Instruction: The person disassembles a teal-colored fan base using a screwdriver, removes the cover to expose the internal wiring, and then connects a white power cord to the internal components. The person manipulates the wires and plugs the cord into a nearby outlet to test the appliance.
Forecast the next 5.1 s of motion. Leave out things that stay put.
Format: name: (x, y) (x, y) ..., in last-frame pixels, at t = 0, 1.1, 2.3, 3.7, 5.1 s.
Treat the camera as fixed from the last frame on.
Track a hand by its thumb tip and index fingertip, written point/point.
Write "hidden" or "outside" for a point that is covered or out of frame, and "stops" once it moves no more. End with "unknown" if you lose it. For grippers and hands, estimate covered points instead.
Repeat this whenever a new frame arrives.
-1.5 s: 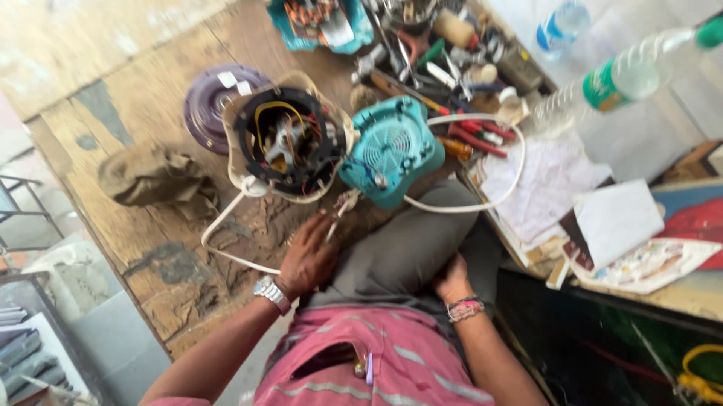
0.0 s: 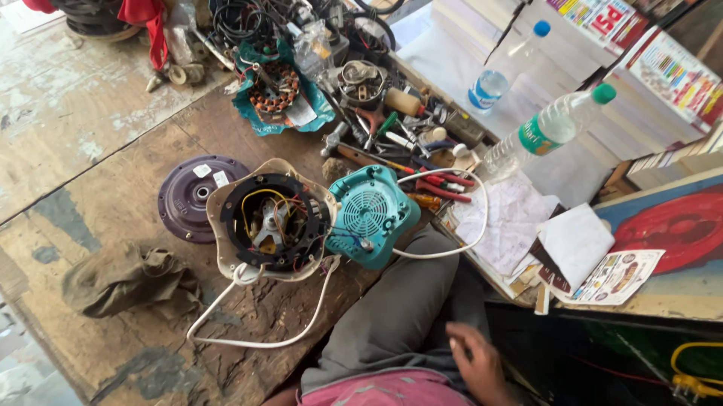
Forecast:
left hand: (318, 378)/(320, 375) (311, 368)/(315, 363) (331, 339)/(340, 323) (280, 302)/(295, 299) (350, 232)/(344, 232)
right hand: (452, 340)/(452, 327) (458, 348)/(454, 340) (463, 340)/(461, 333) (330, 296)/(328, 289) (366, 243)/(366, 234)

